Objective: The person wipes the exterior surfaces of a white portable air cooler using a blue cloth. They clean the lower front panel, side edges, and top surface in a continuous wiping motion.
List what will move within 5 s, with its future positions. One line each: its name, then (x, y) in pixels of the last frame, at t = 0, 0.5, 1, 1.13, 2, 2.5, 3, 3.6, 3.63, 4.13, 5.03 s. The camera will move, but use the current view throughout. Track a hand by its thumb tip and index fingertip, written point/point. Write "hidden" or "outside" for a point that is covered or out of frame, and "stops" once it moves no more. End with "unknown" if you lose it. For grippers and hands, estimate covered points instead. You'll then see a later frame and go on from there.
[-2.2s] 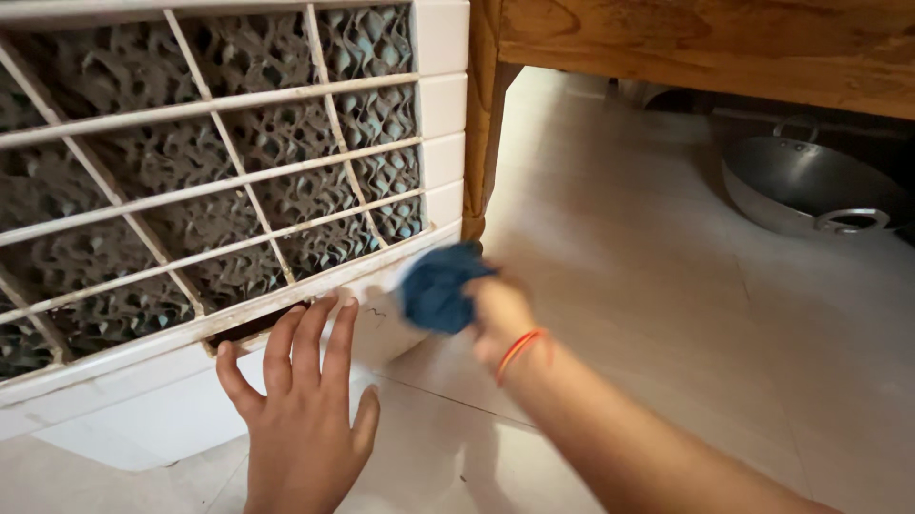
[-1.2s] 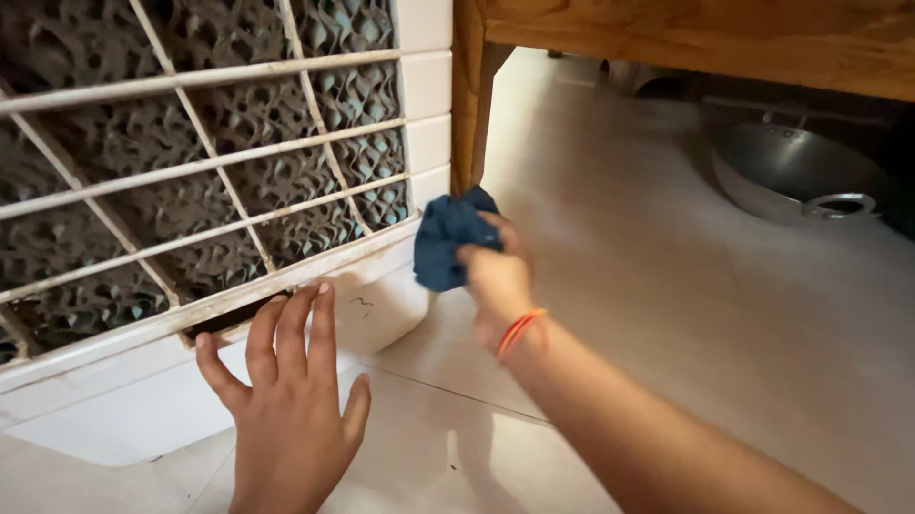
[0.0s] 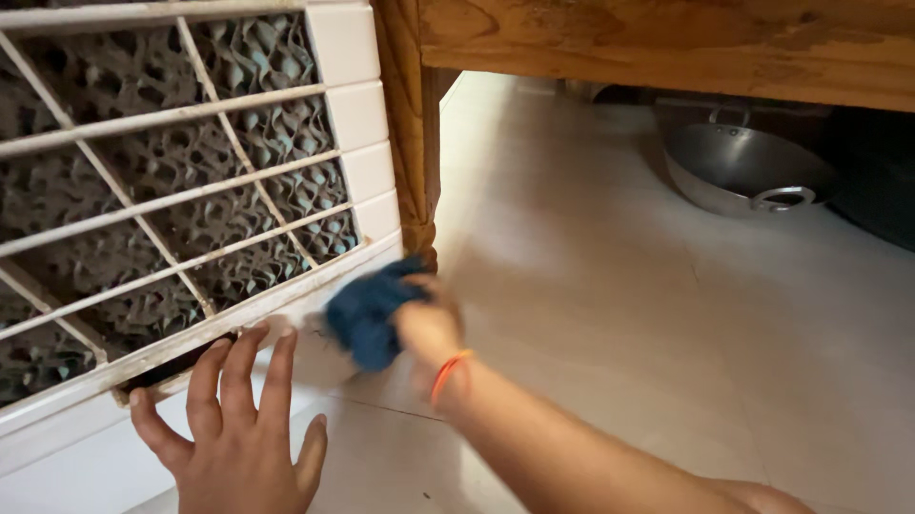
blue cloth: (372, 311) (300, 365) (386, 310) (328, 354) (348, 312) (76, 464) outside (29, 463) (37, 463) (159, 428) outside
left hand: (318, 420)/(280, 336) (310, 428)/(282, 333) (322, 418)/(285, 333) (319, 418)/(283, 334) (304, 439)/(265, 346) outside outside outside outside outside outside
right hand: (387, 308)/(394, 278) (321, 381)/(316, 343) (381, 332)/(402, 292) (336, 368)/(352, 326) (367, 312)/(370, 274) (138, 490)/(77, 450) outside outside outside (192, 482)/(178, 477) outside

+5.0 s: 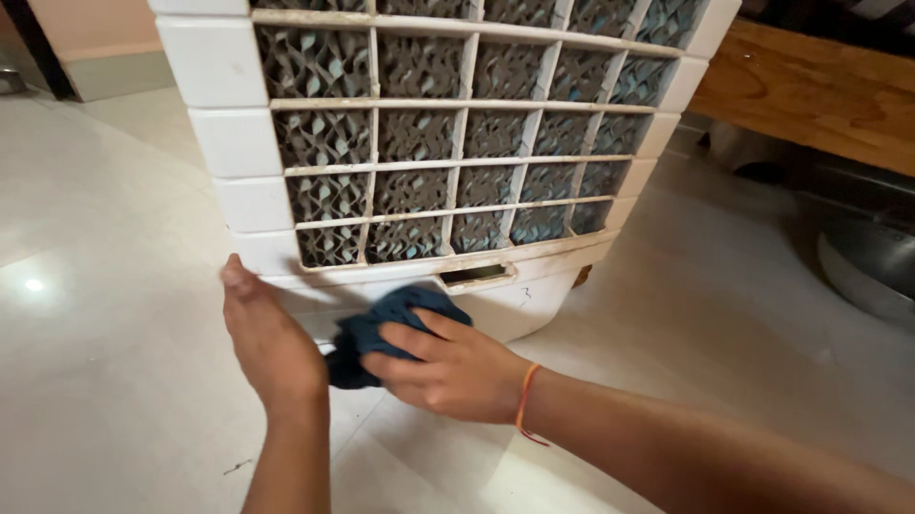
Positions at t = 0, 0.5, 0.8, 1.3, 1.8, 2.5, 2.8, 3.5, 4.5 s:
blue cloth: (393, 328) (316, 283) (402, 289) (521, 30) outside outside outside outside outside
left hand: (230, 270)/(232, 258) (223, 270)/(213, 251) (331, 255)/(257, 222) (492, 102)/(409, 10) outside outside outside outside unknown
right hand: (409, 386)/(398, 378) (305, 373)/(272, 353) (406, 354)/(386, 350) (581, 130)/(528, 83) outside outside outside outside outside

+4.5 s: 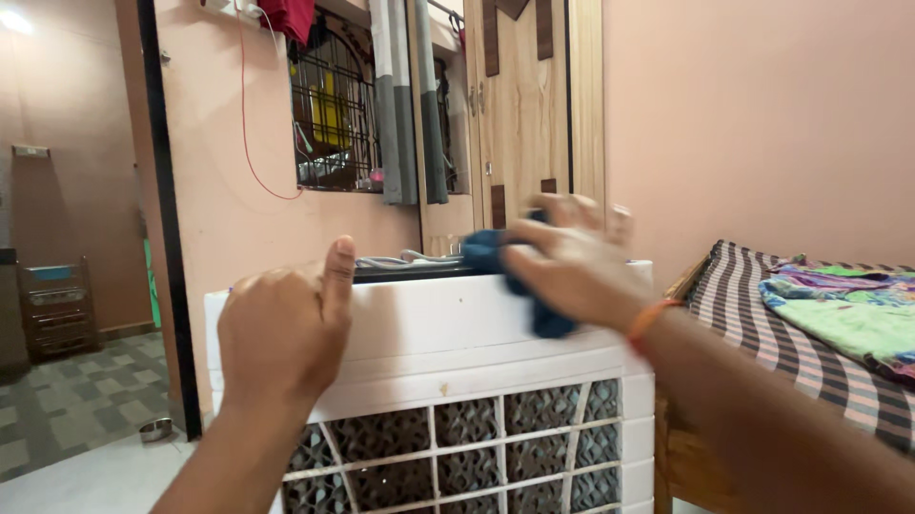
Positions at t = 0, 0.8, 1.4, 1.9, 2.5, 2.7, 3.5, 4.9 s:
blue cloth: (515, 268) (494, 260) (385, 259) (517, 248) (530, 272) (529, 260) (542, 281) (592, 268)
white portable air cooler: (436, 407) (436, 407) (436, 407) (436, 407) (436, 407) (436, 407) (436, 407) (376, 412)
left hand: (342, 246)/(326, 316) (361, 250)/(334, 285) (351, 247)/(329, 279) (363, 257)/(325, 273) (367, 269)/(326, 270) (368, 271)/(326, 268) (364, 267)/(320, 281) (563, 281)/(534, 266)
right hand: (511, 258)/(505, 246) (505, 273)/(501, 252) (365, 288)/(376, 254) (518, 251)/(530, 241) (522, 315)/(531, 269) (510, 308)/(529, 266) (526, 310)/(543, 290) (578, 243)/(561, 237)

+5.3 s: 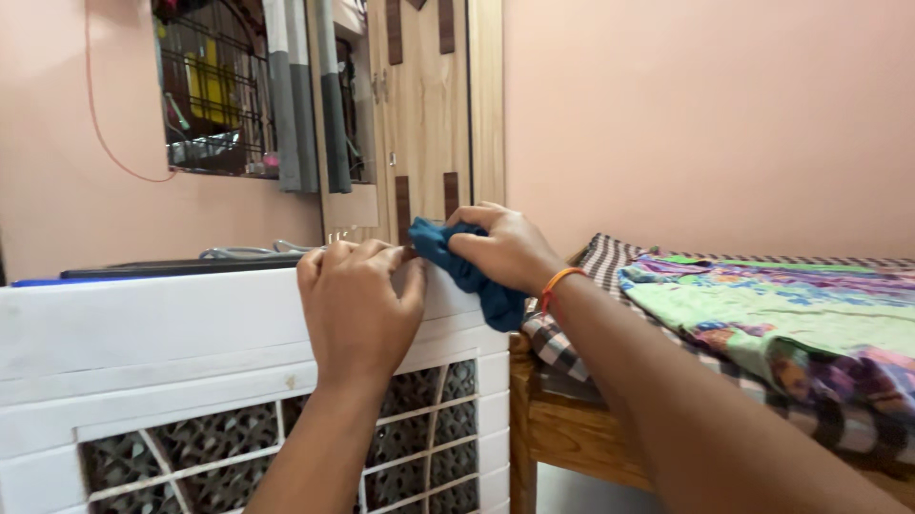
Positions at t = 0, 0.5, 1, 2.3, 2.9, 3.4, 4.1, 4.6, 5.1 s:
blue cloth: (465, 267) (462, 273) (417, 266) (437, 282) (427, 304) (400, 278) (327, 278) (337, 286) (373, 288)
white portable air cooler: (265, 400) (285, 399) (307, 362) (208, 381) (241, 401) (266, 385) (251, 408) (231, 393) (224, 378)
left hand: (419, 261)/(402, 254) (420, 263)/(405, 256) (376, 278)/(358, 253) (404, 284)/(360, 270) (396, 293)/(358, 266) (381, 287)/(349, 258) (298, 283)/(272, 265) (260, 286)/(264, 247) (362, 289)/(336, 263)
right hand: (454, 240)/(448, 235) (463, 251)/(454, 233) (425, 259)/(421, 229) (445, 261)/(447, 237) (434, 281)/(438, 254) (413, 254)/(410, 226) (330, 263)/(328, 238) (332, 277)/(321, 240) (364, 269)/(351, 236)

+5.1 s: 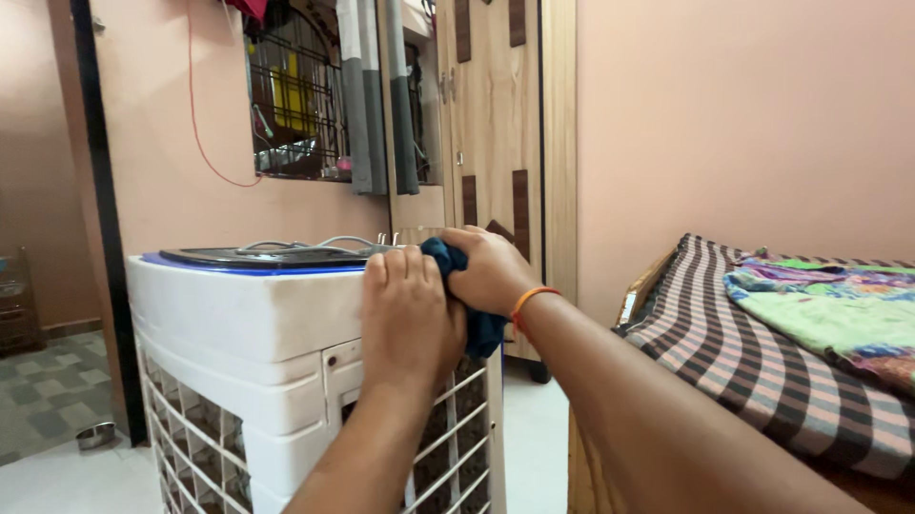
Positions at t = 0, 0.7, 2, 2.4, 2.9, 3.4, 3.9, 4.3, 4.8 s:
blue cloth: (460, 293) (466, 308) (476, 276) (465, 275) (378, 255) (398, 268) (472, 266) (377, 269) (486, 280)
white portable air cooler: (315, 385) (333, 400) (378, 390) stops
left hand: (453, 294)/(424, 264) (456, 308)/(422, 280) (386, 251)/(350, 233) (373, 261)/(326, 282) (308, 231)/(311, 256) (284, 226)/(296, 236) (308, 259)/(298, 257) (295, 256)/(294, 265) (306, 263)/(289, 252)
right hand: (451, 272)/(436, 235) (456, 281)/(432, 250) (376, 251)/(382, 244) (449, 241)/(454, 232) (312, 272)/(318, 248) (359, 260)/(373, 240) (450, 267)/(451, 241) (332, 293)/(327, 254) (479, 262)/(483, 243)

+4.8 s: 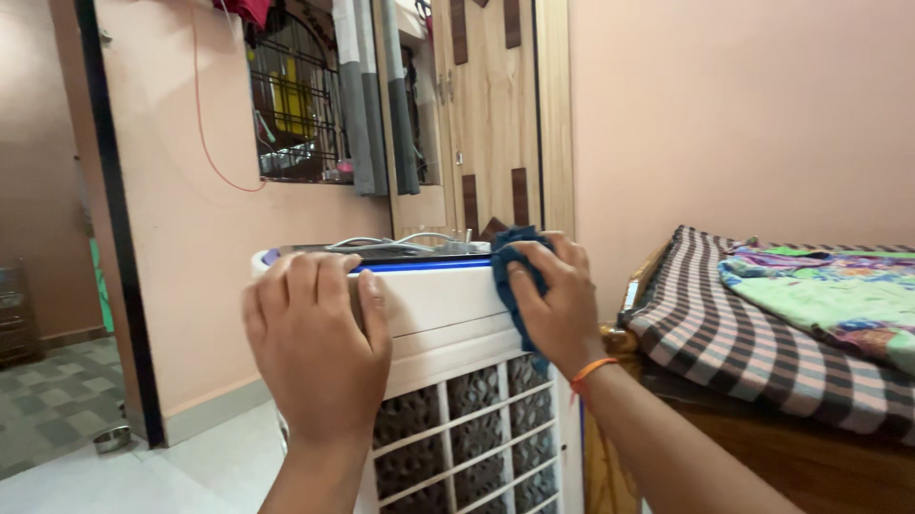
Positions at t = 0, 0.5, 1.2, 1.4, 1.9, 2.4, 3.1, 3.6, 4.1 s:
blue cloth: (520, 283) (521, 271) (537, 272) (544, 278) (551, 296) (560, 365) (538, 391) (559, 381) (543, 336)
left hand: (368, 273)/(349, 263) (506, 271)/(479, 253) (511, 276)/(484, 250) (509, 280)/(482, 250) (517, 316)/(505, 259) (519, 313)/(493, 264) (479, 326)/(454, 279) (525, 410)/(503, 342) (521, 420)/(493, 351)
right hand: (514, 267)/(515, 248) (518, 272)/(520, 253) (530, 263)/(531, 243) (546, 238)/(552, 229) (556, 283)/(569, 267) (569, 309)/(561, 306) (544, 328)/(553, 328) (540, 403)/(550, 357) (518, 373)/(532, 335)

